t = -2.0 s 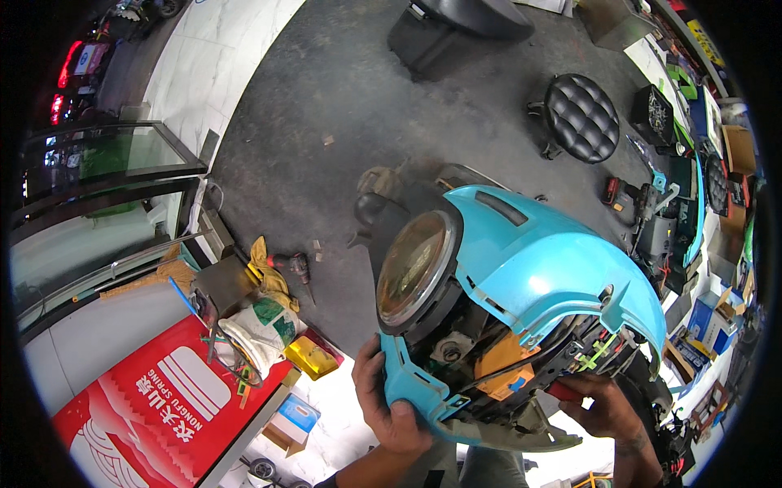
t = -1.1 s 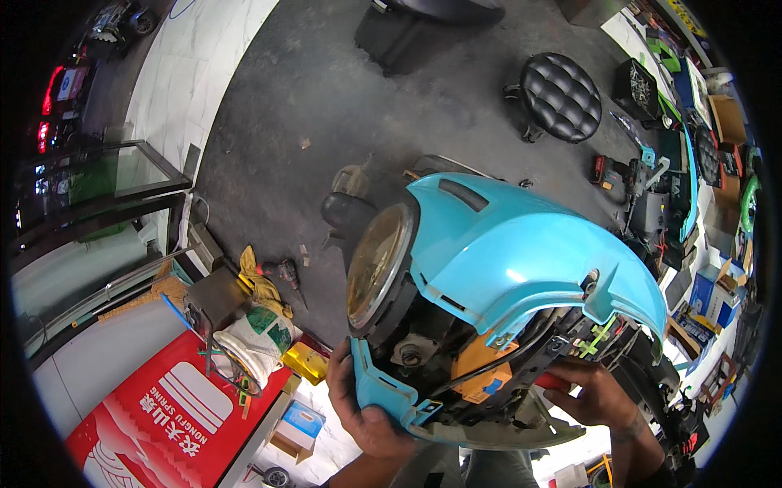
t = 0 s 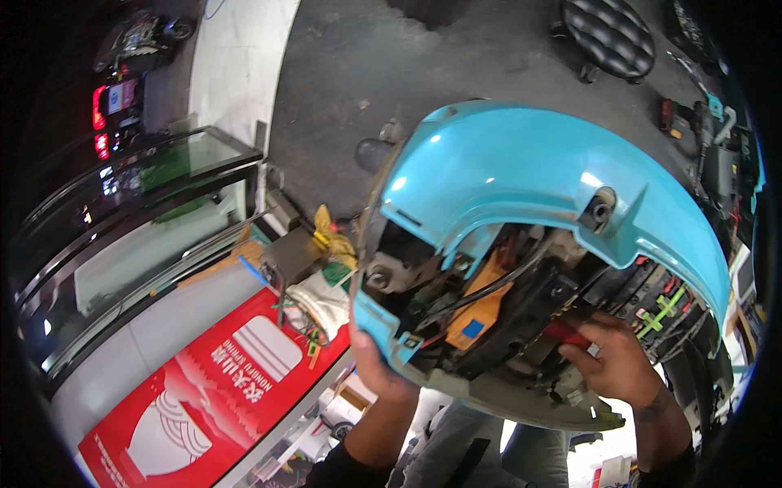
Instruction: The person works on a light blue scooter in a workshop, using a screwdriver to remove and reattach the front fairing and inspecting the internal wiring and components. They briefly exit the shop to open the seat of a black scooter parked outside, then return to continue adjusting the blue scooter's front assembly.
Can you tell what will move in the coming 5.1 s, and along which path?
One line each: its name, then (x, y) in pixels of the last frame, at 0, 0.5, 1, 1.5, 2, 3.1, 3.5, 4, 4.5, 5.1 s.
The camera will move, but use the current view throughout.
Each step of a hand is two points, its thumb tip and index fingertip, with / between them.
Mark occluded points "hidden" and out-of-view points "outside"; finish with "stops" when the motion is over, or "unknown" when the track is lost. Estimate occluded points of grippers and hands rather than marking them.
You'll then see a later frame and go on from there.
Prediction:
red-handled screwdriver: (560, 333) (547, 326) (528, 309) (528, 315) (528, 328) (529, 323) (539, 331) (559, 345) stops
left hand: (352, 337)/(362, 281) (421, 336)/(339, 275) (384, 334)/(337, 259) (385, 337)/(348, 260) (397, 360)/(347, 269) (363, 365)/(334, 289) (380, 371)/(331, 287) (402, 376)/(346, 292) (425, 383)/(354, 287) (417, 371)/(356, 269)
right hand: (567, 355)/(563, 321) (555, 347)/(556, 312) (549, 338)/(548, 304) (547, 345)/(546, 314) (537, 357)/(538, 322) (547, 353)/(546, 315) (547, 357)/(545, 323) (552, 364)/(545, 344) (557, 371)/(560, 369) (555, 367)/(558, 331)

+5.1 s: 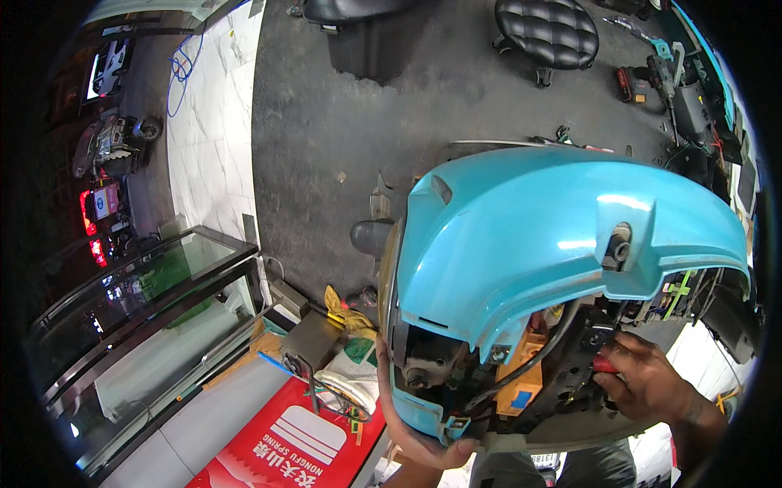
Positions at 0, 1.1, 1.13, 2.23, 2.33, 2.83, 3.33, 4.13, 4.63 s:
red-handled screwdriver: (602, 365) (620, 378) (621, 378) hidden outside outside outside (91, 283) (95, 142)
left hand: (470, 440)/(382, 355) (435, 415)/(356, 346) (436, 415)/(355, 346) outside outside outside (322, 362)/(322, 349) (229, 313)/(246, 309) (179, 261)/(192, 264)
right hand: (601, 382)/(595, 349) (646, 404)/(647, 373) (649, 405)/(650, 374) unknown

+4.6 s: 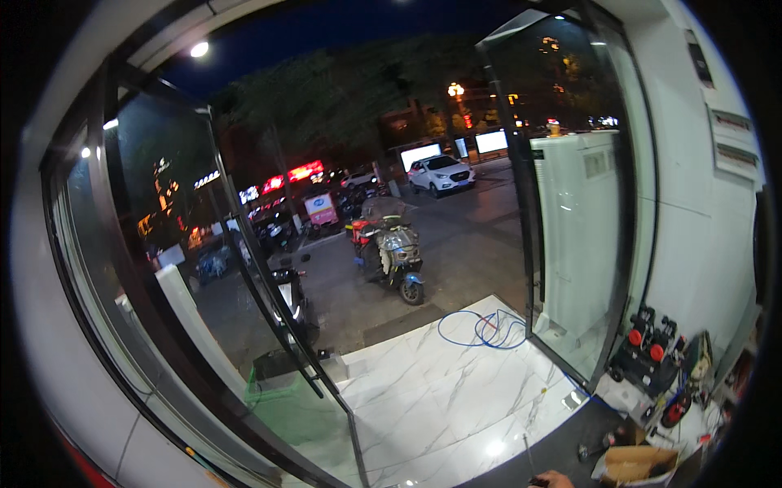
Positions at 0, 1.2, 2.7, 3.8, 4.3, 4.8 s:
red-handled screwdriver: (533, 470) (442, 282) (346, 250) (305, 254) (298, 253) (292, 251)
left hand: outside (391, 396)/(389, 405) (290, 314)/(288, 319) (270, 295)/(261, 293) (269, 292)/(263, 292) (282, 299)/(285, 303)
right hand: outside/(536, 481) (444, 287)/(443, 287) (345, 248)/(346, 250) (305, 254)/(306, 255) (299, 253)/(299, 255) (292, 251)/(294, 253)

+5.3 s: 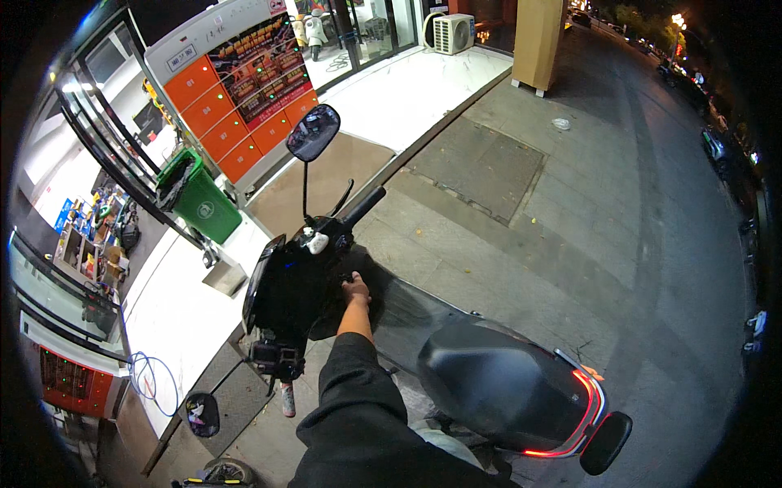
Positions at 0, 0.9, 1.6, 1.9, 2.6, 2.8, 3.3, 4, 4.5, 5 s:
red-handled screwdriver: outside outside outside outside (629, 473) (627, 477) outside outside (642, 479) outside
black flashlight: hidden hidden hidden hidden (481, 391) (481, 391) (481, 391) (481, 395) (344, 316) outside
black hinged scooter seat: (501, 384) (501, 384) (514, 390) (514, 379) (402, 359) (406, 370) (406, 370) (406, 370) (417, 388) outside
left hand: (352, 271)/(348, 281) (328, 272)/(330, 281) (565, 408)/(572, 390) (571, 394)/(581, 382) (478, 385)/(467, 377) (459, 406)/(449, 400) (464, 390)/(457, 390) (487, 395)/(490, 400) (368, 346)/(370, 357) outside
right hand: outside outside outside outside (621, 480)/(620, 474) (619, 485)/(618, 480) outside outside (634, 486)/(631, 479) outside

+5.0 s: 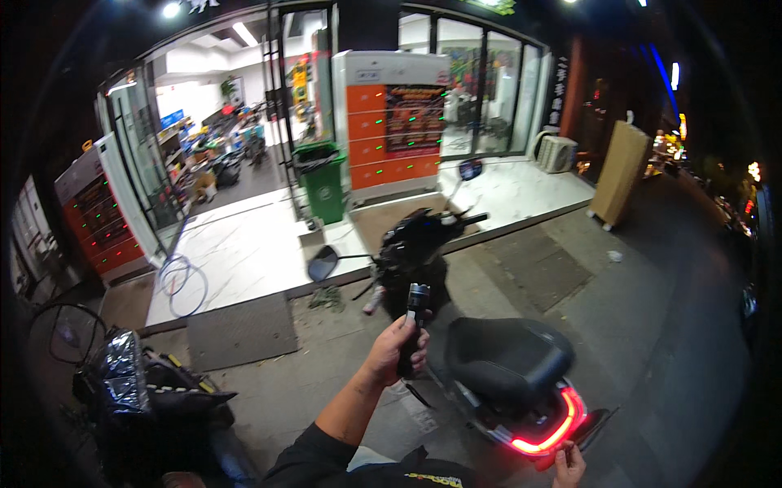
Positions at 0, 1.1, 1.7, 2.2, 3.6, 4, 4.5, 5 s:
red-handled screwdriver: (567, 448) (249, 205) (243, 198) (237, 181) (257, 144) (260, 129) (265, 127) (277, 121)
black flashlight: (413, 327) (204, 277) (198, 233) (190, 205) (210, 152) (222, 139) (234, 134) (255, 127)
left hand: (408, 320)/(425, 319) (200, 265)/(208, 267) (193, 223)/(200, 224) (186, 193)/(194, 195) (208, 144)/(214, 146) (220, 133)/(224, 134) (233, 129)/(235, 130) (255, 123)/(257, 124)
right hand: (559, 452)/(560, 442) (244, 212)/(244, 212) (238, 203)/(240, 204) (233, 185)/(235, 185) (254, 145)/(256, 146) (258, 129)/(260, 129) (264, 126)/(266, 127) (276, 120)/(278, 123)

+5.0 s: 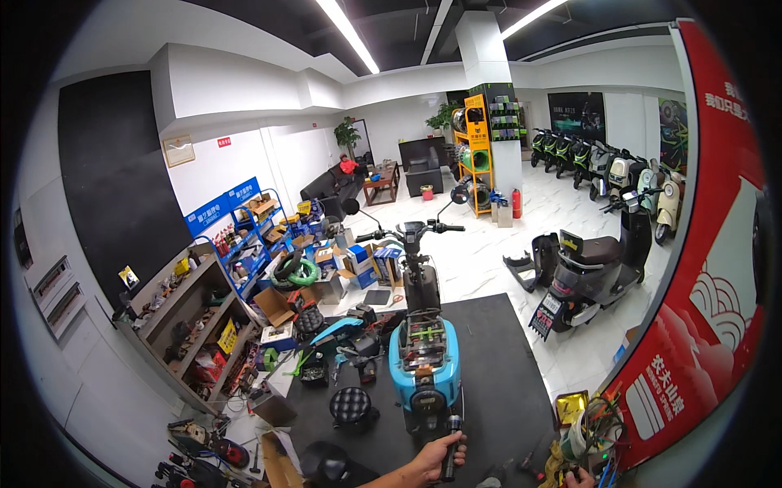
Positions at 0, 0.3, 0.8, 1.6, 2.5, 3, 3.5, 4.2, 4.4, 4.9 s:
red-handled screwdriver: (572, 473) (574, 379) (526, 309) (453, 289) (446, 347) (441, 346) (447, 353) stops
black flashlight: (452, 447) (457, 383) (463, 340) (454, 377) (452, 341) (453, 305) (455, 315) (454, 348) stops
left hand: (456, 433)/(464, 439) (461, 375)/(461, 377) (460, 336)/(464, 341) (470, 369)/(449, 385) (459, 336)/(454, 345) (447, 312)/(451, 312) (457, 309)/(451, 317) (457, 336)/(453, 338) stops
right hand: (568, 471)/(570, 469) (570, 384)/(569, 381) (524, 311)/(520, 312) (461, 286)/(456, 287) (449, 335)/(447, 340) (444, 334)/(442, 340) (448, 342)/(447, 347) (447, 348)/(445, 355) stops

